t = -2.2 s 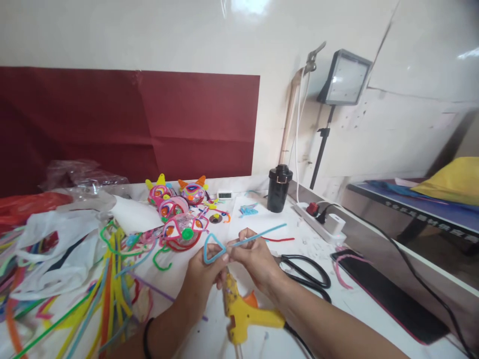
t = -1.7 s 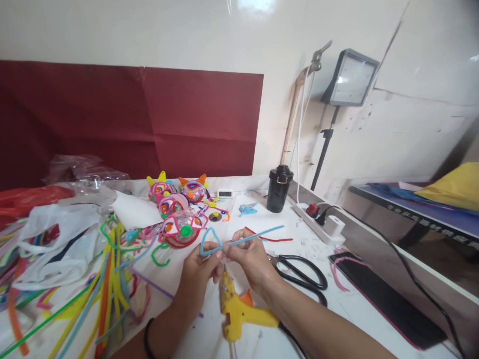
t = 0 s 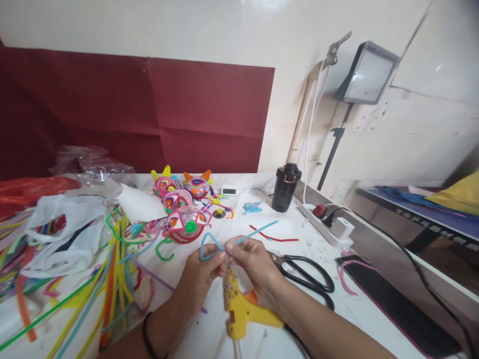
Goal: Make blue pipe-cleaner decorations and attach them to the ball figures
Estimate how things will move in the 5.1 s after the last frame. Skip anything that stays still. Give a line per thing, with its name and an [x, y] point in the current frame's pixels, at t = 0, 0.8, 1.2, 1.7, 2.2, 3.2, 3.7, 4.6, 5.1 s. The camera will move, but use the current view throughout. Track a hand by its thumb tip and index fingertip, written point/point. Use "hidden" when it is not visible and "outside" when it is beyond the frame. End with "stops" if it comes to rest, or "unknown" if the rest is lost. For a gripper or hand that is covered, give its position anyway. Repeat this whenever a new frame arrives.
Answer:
light blue pipe cleaner: [222, 248] [221, 247] [226, 250] [226, 249] [220, 249] [228, 265] [225, 258] [215, 244] [214, 245]
left hand: [229, 253]/[224, 258] [225, 252]/[226, 260] [230, 259]/[228, 269] [228, 259]/[227, 270] [227, 259]/[226, 271] [238, 283]/[232, 294] [235, 271]/[232, 280] [227, 254]/[226, 264] [227, 256]/[229, 265]
right hand: [227, 244]/[227, 253] [227, 245]/[227, 255] [229, 253]/[233, 262] [227, 252]/[231, 252] [227, 249]/[227, 258] [236, 276]/[232, 269] [229, 262]/[227, 257] [225, 253]/[222, 251] [226, 255]/[224, 252]

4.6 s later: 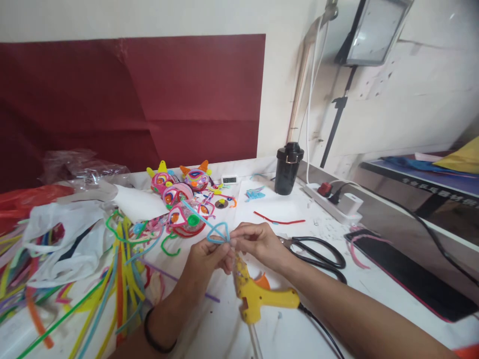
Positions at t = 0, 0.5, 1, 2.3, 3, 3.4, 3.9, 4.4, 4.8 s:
left hand: [233, 245]/[232, 254] [232, 246]/[235, 255] [234, 245]/[235, 255] [227, 241]/[222, 237] [228, 240]/[220, 233] [217, 232]/[214, 232] [220, 234]/[219, 234] [223, 238]/[217, 231] [222, 237]/[219, 236]
right hand: [230, 243]/[227, 242] [231, 245]/[229, 242] [231, 243]/[230, 244] [236, 243]/[234, 244] [236, 240]/[238, 244] [237, 239]/[241, 243] stops

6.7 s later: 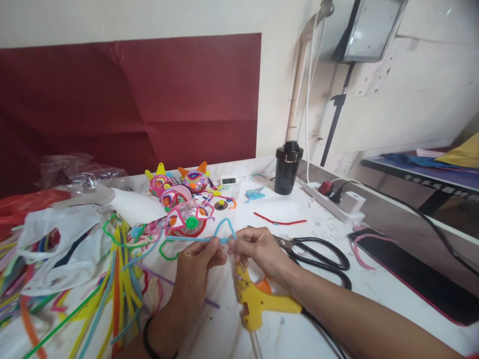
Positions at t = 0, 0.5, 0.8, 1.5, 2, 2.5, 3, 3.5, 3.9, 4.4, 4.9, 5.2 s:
left hand: [221, 239]/[220, 246] [221, 241]/[224, 245] [219, 242]/[222, 247] [216, 248]/[220, 261] [216, 247]/[219, 259] [218, 239]/[222, 242] [221, 241]/[222, 243] [223, 237]/[225, 240] [223, 239]/[225, 243] stops
right hand: [227, 243]/[229, 251] [230, 239]/[234, 249] [230, 240]/[236, 251] [229, 246]/[236, 258] [233, 242]/[238, 252] [232, 241]/[239, 251] [233, 242]/[240, 251] [233, 238]/[239, 249] [233, 238]/[240, 248] [232, 238]/[239, 249] [231, 237]/[235, 250] [231, 234]/[235, 249]

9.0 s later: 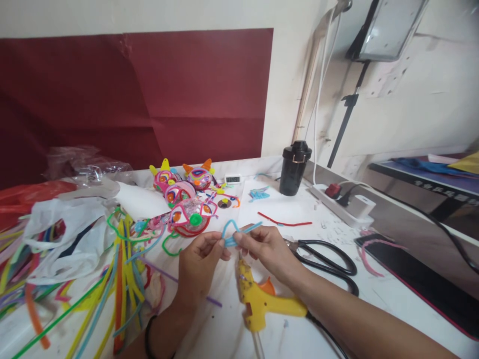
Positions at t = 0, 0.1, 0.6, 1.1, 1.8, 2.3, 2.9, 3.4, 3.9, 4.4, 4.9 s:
light blue pipe cleaner: [231, 238] [231, 239] [232, 237] [228, 238] [227, 239] [224, 240] [224, 239] [228, 242] [229, 244] [236, 256] [225, 241]
left hand: [226, 241]/[223, 237] [227, 241]/[223, 237] [232, 242]/[234, 248] [232, 245]/[233, 251] [234, 247]/[234, 249] [231, 244]/[234, 248] [231, 244]/[234, 252] [234, 248]/[235, 256] [235, 250]/[235, 259] [242, 263]/[241, 275] [233, 246]/[234, 256]
right hand: [234, 234]/[239, 252] [235, 234]/[241, 252] [237, 233]/[241, 251] [237, 237]/[237, 245] [239, 240]/[239, 241] [236, 240]/[237, 244] [237, 243]/[237, 244] [240, 251]/[242, 249] [242, 255]/[243, 251] [243, 267]/[243, 251] [235, 248]/[236, 248]

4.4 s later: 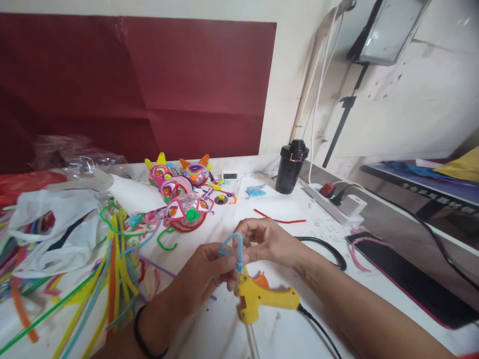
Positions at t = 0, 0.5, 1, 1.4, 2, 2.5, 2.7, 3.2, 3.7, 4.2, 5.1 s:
light blue pipe cleaner: [232, 250] [221, 236] [220, 233] [219, 233] [219, 235] [221, 233] [223, 234] [224, 233] [225, 231] [225, 232] [235, 237]
left hand: [239, 258]/[237, 269] [230, 241]/[230, 251] [226, 240]/[227, 254] [228, 240]/[230, 250] [230, 243]/[230, 249] [228, 237]/[228, 243] [225, 235]/[223, 241] [224, 235]/[221, 240] [221, 232]/[216, 228] [221, 232]/[216, 229] [229, 239]/[226, 240]
right hand: [239, 261]/[239, 246] [232, 243]/[232, 243] [232, 243]/[223, 251] [232, 243]/[227, 252] [232, 243]/[226, 247] [231, 239]/[231, 247] [231, 238]/[233, 243] [232, 234]/[234, 241] [232, 231]/[233, 240] [236, 242]/[233, 239] [231, 240]/[233, 245]

